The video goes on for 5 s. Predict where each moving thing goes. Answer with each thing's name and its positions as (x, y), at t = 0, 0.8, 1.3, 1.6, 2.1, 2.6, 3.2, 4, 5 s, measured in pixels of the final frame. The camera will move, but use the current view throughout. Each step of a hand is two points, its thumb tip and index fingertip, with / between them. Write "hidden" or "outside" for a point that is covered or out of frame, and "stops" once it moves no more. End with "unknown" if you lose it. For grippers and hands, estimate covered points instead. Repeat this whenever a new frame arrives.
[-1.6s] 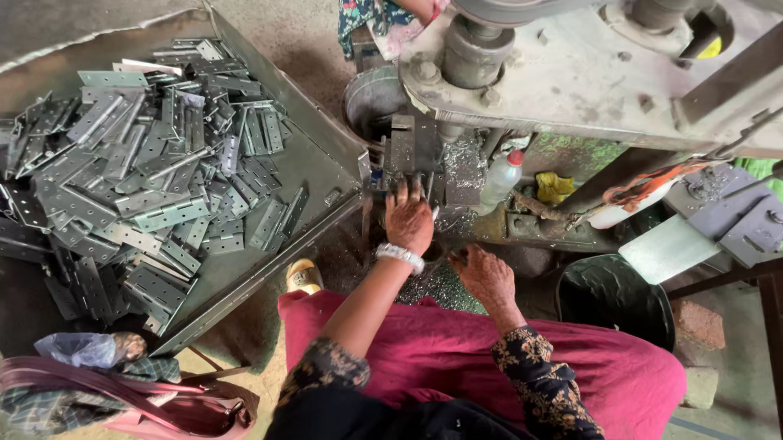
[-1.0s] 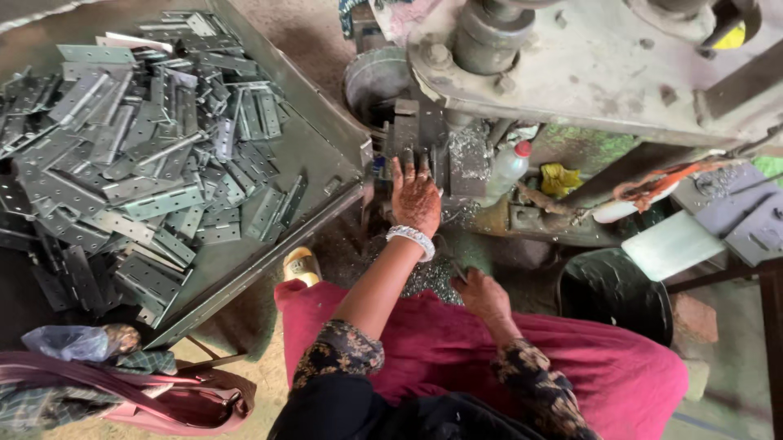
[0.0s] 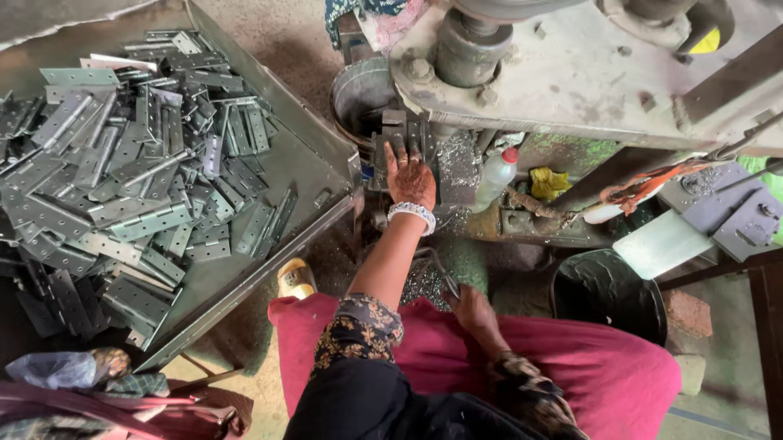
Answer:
metal machine lever handle: (445, 277) (437, 238) hidden hidden hidden (440, 253) (439, 281) (441, 274) (441, 240)
steel hinge: (280, 216) (264, 191) (407, 213) (421, 214) (446, 220) (408, 181) (408, 163) (411, 152) hidden
left hand: (425, 172)/(419, 164) (283, 203)/(267, 194) (410, 226)/(413, 199) (411, 226)/(406, 211) (443, 261)/(449, 226) (417, 212)/(411, 192) (425, 198)/(412, 183) (417, 185)/(411, 173) (416, 203)/(410, 182)
right hand: (452, 282)/(463, 278) (434, 243)/(454, 225) (419, 260)/(429, 224) (427, 248)/(437, 215) (455, 239)/(448, 230) (438, 257)/(455, 246) (433, 284)/(452, 286) (438, 277)/(456, 278) (445, 247)/(465, 231)

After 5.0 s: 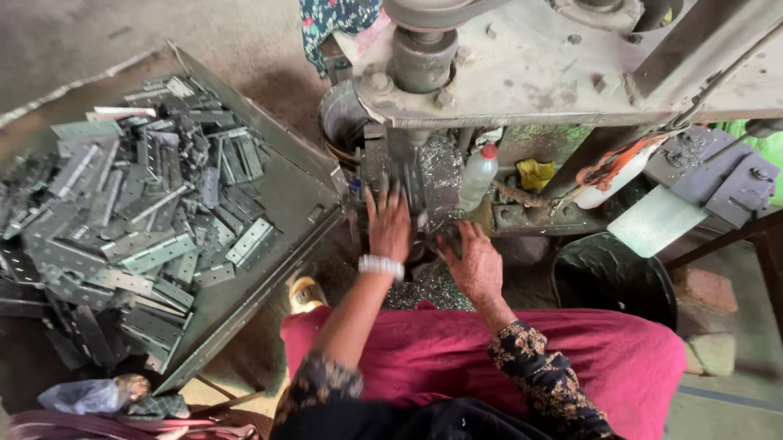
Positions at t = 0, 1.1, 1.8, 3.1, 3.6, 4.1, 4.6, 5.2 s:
metal machine lever handle: (438, 241) (444, 276) (446, 276) (433, 239) (444, 247) (439, 255) (440, 264) (444, 276)
shiny steel hinge: (250, 242) (250, 242) (250, 242) (272, 232) (398, 160) stops
left hand: (410, 207)/(402, 189) (419, 199)/(404, 182) (409, 185)/(403, 177) (271, 236)/(263, 229) (404, 185)/(394, 166) (422, 199)/(407, 194) (422, 200)/(402, 186) (415, 198)/(405, 183)
right hand: (442, 246)/(461, 229) (442, 278)/(459, 282) (444, 274)/(464, 278) (436, 243)/(455, 230) (441, 247)/(460, 237) (439, 262)/(461, 251) (450, 278)/(458, 276) (446, 278)/(462, 284)

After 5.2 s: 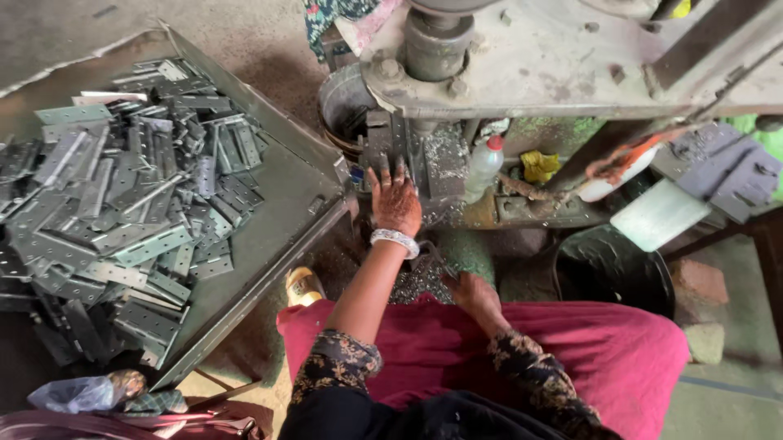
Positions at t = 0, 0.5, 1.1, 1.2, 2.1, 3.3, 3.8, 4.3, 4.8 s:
metal machine lever handle: (444, 268) (441, 255) (442, 236) (441, 237) (449, 272) (443, 258) (449, 248) (443, 237) (442, 235)
perforated steel hinge: hidden hidden hidden hidden hidden hidden (313, 216) (307, 198) (308, 192)
left hand: (416, 188)/(407, 173) (410, 180)/(405, 166) (398, 213)/(406, 193) (406, 216)/(413, 203) (425, 188)/(406, 179) (414, 177)/(408, 170) (326, 226)/(316, 211) (306, 199)/(296, 198) (261, 169)/(247, 155)
right hand: (446, 270)/(462, 276) (445, 271)/(461, 274) (448, 228)/(470, 214) (446, 225)/(470, 212) (444, 273)/(462, 272) (452, 269)/(459, 260) (453, 238)/(472, 219) (453, 224)/(469, 212) (455, 227)/(471, 213)

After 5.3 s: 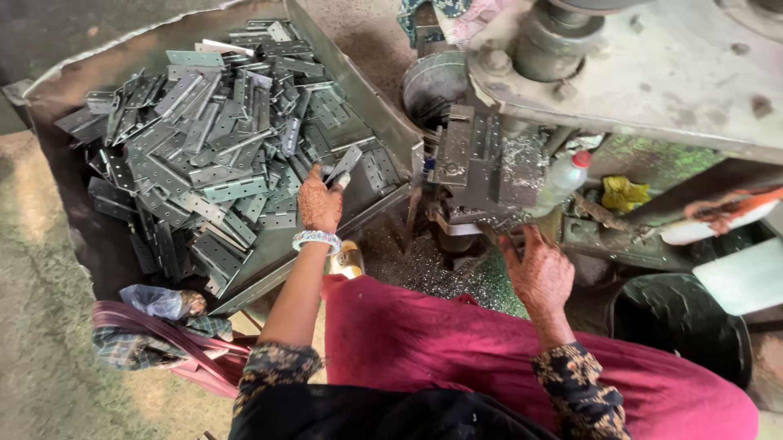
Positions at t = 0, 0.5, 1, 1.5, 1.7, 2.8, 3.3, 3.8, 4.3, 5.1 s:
metal machine lever handle: (492, 236) (500, 243) (497, 257) (497, 260) (497, 258) (495, 260) (497, 284) (498, 281) (494, 269) (472, 238)
steel hinge: (344, 165) (480, 176) (476, 153) (481, 151) (477, 171) (478, 177) (477, 156) (480, 145) (479, 141) hidden
left hand: (347, 183)/(336, 170) (478, 215)/(485, 188) (491, 200)/(478, 174) (495, 216)/(494, 179) (478, 208)/(488, 189) (472, 211)/(485, 193) (490, 197)/(475, 182) (483, 186)/(479, 170) (475, 173)/(472, 163) (468, 190)/(460, 165)
right hand: (502, 237)/(521, 236) (502, 243)/(524, 236) (496, 269)/(519, 265) (498, 275)/(517, 276) (496, 273)/(516, 272) (494, 277)/(515, 278) (491, 286)/(509, 291) (491, 281)/(510, 290) (486, 279)/(506, 290) (475, 268)/(482, 268)

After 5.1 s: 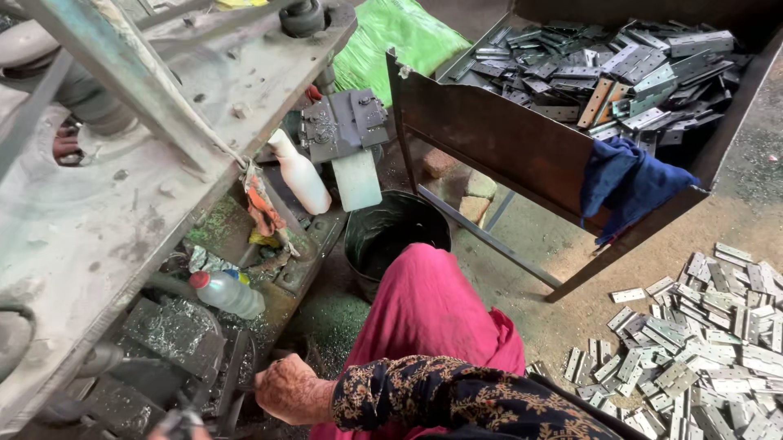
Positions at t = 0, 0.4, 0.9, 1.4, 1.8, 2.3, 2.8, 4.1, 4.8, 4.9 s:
metal machine lever handle: (241, 394) (244, 391) (245, 391) (247, 394) (271, 383) (298, 372) (307, 374) (252, 370) (244, 372) (242, 374)
left hand: (187, 384)/(153, 385) (187, 382)/(161, 381) (211, 375)/(169, 388) (203, 385)/(170, 391) (213, 393)/(195, 392) (209, 366)/(176, 373) (196, 368)/(176, 368) outside outside outside
right hand: (276, 398)/(280, 387) (282, 396)/(282, 384) (279, 400)/(288, 397) (287, 398)/(290, 391) (300, 389)/(297, 383) (314, 373)/(321, 357) (307, 380)/(322, 362) (268, 362)/(268, 341) (273, 370)/(262, 350) (270, 371)/(260, 352)

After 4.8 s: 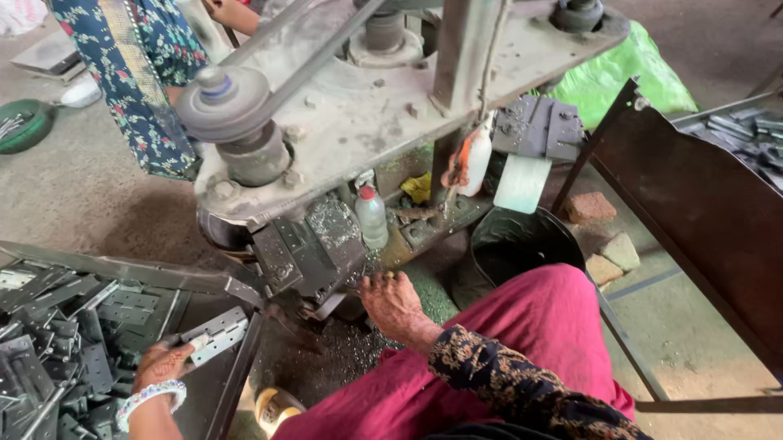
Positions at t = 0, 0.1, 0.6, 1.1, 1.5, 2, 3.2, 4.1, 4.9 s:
metal machine lever handle: (354, 290) (351, 290) (357, 294) (363, 297) (367, 298) (381, 312) (384, 310) (373, 297) (382, 302)
perforated steel hinge: (217, 336) (216, 340) (175, 335) (245, 294) (301, 263) (293, 248) (285, 229) hidden hidden
left hand: (203, 332)/(197, 326) (205, 345)/(197, 332) (138, 345)/(120, 340) (243, 284)/(241, 256) (317, 282)/(311, 264) (325, 265)/(305, 261) (308, 250)/(299, 242) (328, 256)/(322, 260) (323, 258)/(315, 255)
right hand: (375, 302)/(374, 281) (372, 301)/(372, 282) (375, 303)/(378, 286) (380, 306)/(381, 284) (392, 305)/(386, 287) (401, 315)/(403, 305) (401, 318)/(406, 303) (392, 300)/(386, 284) (398, 310)/(404, 295)

